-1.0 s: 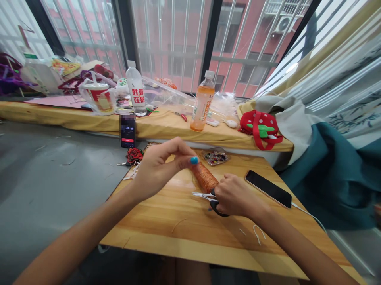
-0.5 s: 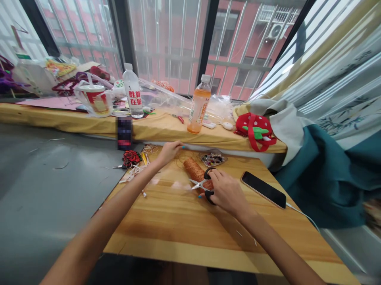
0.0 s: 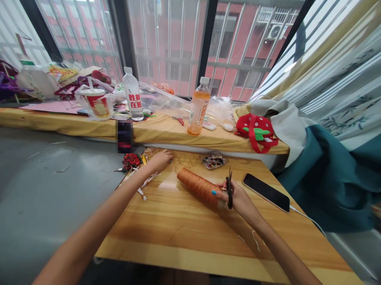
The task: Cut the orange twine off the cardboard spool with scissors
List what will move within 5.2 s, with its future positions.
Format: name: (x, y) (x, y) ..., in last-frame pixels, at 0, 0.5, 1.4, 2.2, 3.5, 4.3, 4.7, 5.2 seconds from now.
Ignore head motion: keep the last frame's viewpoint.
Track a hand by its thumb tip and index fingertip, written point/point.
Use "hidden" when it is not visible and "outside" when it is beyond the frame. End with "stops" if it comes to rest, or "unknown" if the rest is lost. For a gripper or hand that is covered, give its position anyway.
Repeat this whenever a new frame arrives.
cardboard spool of orange twine: (201, 187) (217, 210) (226, 219) (217, 213) (197, 202) (200, 169) stops
black-handled scissors: (230, 188) (258, 211) (262, 257) (257, 227) (224, 202) (216, 199) (212, 197) (217, 190)
left hand: (171, 160)/(175, 159) (165, 241)/(176, 211) (166, 257)/(177, 231) (180, 243)/(184, 216) (192, 186)/(195, 188) (202, 194)/(199, 201) (200, 213)/(198, 223) (184, 211)/(183, 220)
right hand: (215, 191)/(224, 188) (242, 214)/(245, 211) (242, 242)/(252, 243) (236, 223)/(247, 222) (229, 202)/(227, 195) (228, 199)/(222, 194) (225, 196)/(222, 196) (228, 190)/(226, 188)

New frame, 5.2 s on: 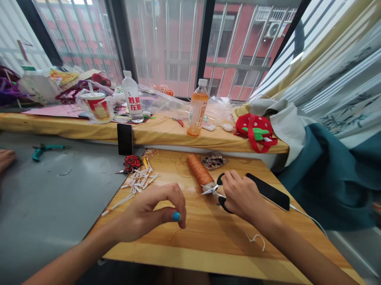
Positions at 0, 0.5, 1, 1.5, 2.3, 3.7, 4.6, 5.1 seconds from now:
cardboard spool of orange twine: (201, 173) (201, 173) (201, 173) (218, 178) (236, 172) (228, 178) (221, 191) (198, 180)
black-handled scissors: (217, 191) (205, 188) (205, 183) (247, 194) (267, 195) (257, 197) (250, 193) hidden
left hand: (182, 212)/(183, 221) (174, 221)/(175, 231) (176, 145)/(177, 148) (176, 164)/(175, 156) (194, 158)/(194, 154) (189, 159)/(187, 158) (205, 194)/(214, 177) (200, 197)/(196, 176)
right hand: (228, 191)/(226, 188) (212, 185)/(213, 188) (209, 186)/(209, 178) (234, 191)/(241, 192) (254, 189)/(255, 189) (245, 192)/(245, 193) (241, 185)/(235, 188) unknown

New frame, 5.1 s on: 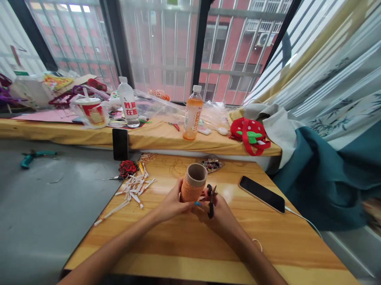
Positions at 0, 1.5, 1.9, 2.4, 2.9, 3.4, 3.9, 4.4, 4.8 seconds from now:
cardboard spool of orange twine: (193, 184) (189, 194) stops
black-handled scissors: hidden (235, 249) (246, 217) (217, 194) (214, 196) (213, 197) (216, 203) (236, 233) (222, 229)
left hand: (195, 202)/(191, 180) (206, 229)/(212, 217) (207, 236)/(213, 227) (219, 234)/(221, 228) (217, 234)/(219, 225) (216, 236)/(220, 228) (214, 239)/(219, 230) (214, 245)/(218, 234) (216, 246)/(221, 234)

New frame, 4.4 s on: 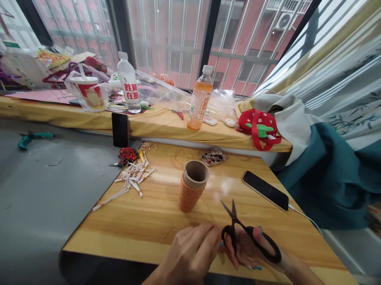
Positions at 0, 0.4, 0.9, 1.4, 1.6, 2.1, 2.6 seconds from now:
black-handled scissors: (240, 230) (225, 224) (219, 219) (217, 221) (219, 226) (231, 231) (232, 231)
left hand: (216, 241)/(221, 229) (219, 243)/(225, 231) (216, 243)/(224, 228) (217, 246)/(227, 232) (194, 247)/(203, 227) (182, 157)/(187, 155) (176, 217)/(180, 213)
right hand: (255, 225)/(232, 254) (232, 216)/(225, 252) (225, 210)/(215, 239) (226, 215)/(220, 246) (231, 215)/(220, 249) (243, 220)/(230, 255) (242, 220)/(232, 256)

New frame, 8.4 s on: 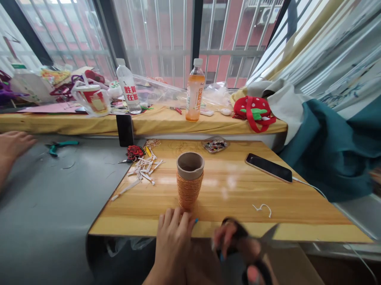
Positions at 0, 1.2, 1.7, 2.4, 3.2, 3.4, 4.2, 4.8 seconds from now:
cardboard spool of orange twine: (189, 180) (232, 161) (229, 160) stops
black-handled scissors: (247, 245) (242, 169) (241, 185) (239, 209) (238, 204) (238, 206) (241, 211) (255, 178)
left hand: (191, 216)/(191, 217) (155, 205)/(159, 210) (154, 206)/(155, 211) (146, 204)/(147, 208) (141, 213)/(146, 217) (137, 204)/(139, 208) (184, 142)/(179, 144) (230, 178)/(218, 157)
right hand: (224, 271)/(210, 243) (223, 165)/(239, 152) unknown

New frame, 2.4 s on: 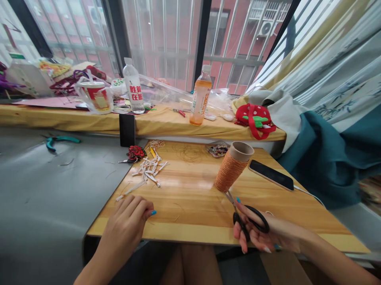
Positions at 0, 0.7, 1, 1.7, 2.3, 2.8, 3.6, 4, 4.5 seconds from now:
black-handled scissors: (243, 215) (242, 211) (241, 212) (244, 217) (257, 185) (245, 193) (249, 217) (249, 224) (234, 219)
left hand: (150, 208)/(151, 212) (146, 218)/(150, 221) (142, 208)/(144, 212) (186, 145)/(182, 147) (233, 184)/(221, 162) (220, 179)/(221, 163) (215, 191)/(216, 199) (205, 197)/(208, 203) (191, 203)/(193, 209)
right hand: (236, 202)/(236, 238) (231, 200)/(241, 222) (230, 207)/(245, 226) (233, 215)/(250, 235) (243, 184)/(243, 184) (232, 193)/(236, 202) (233, 223)/(237, 224) (237, 218)/(240, 244) (225, 210)/(222, 232)

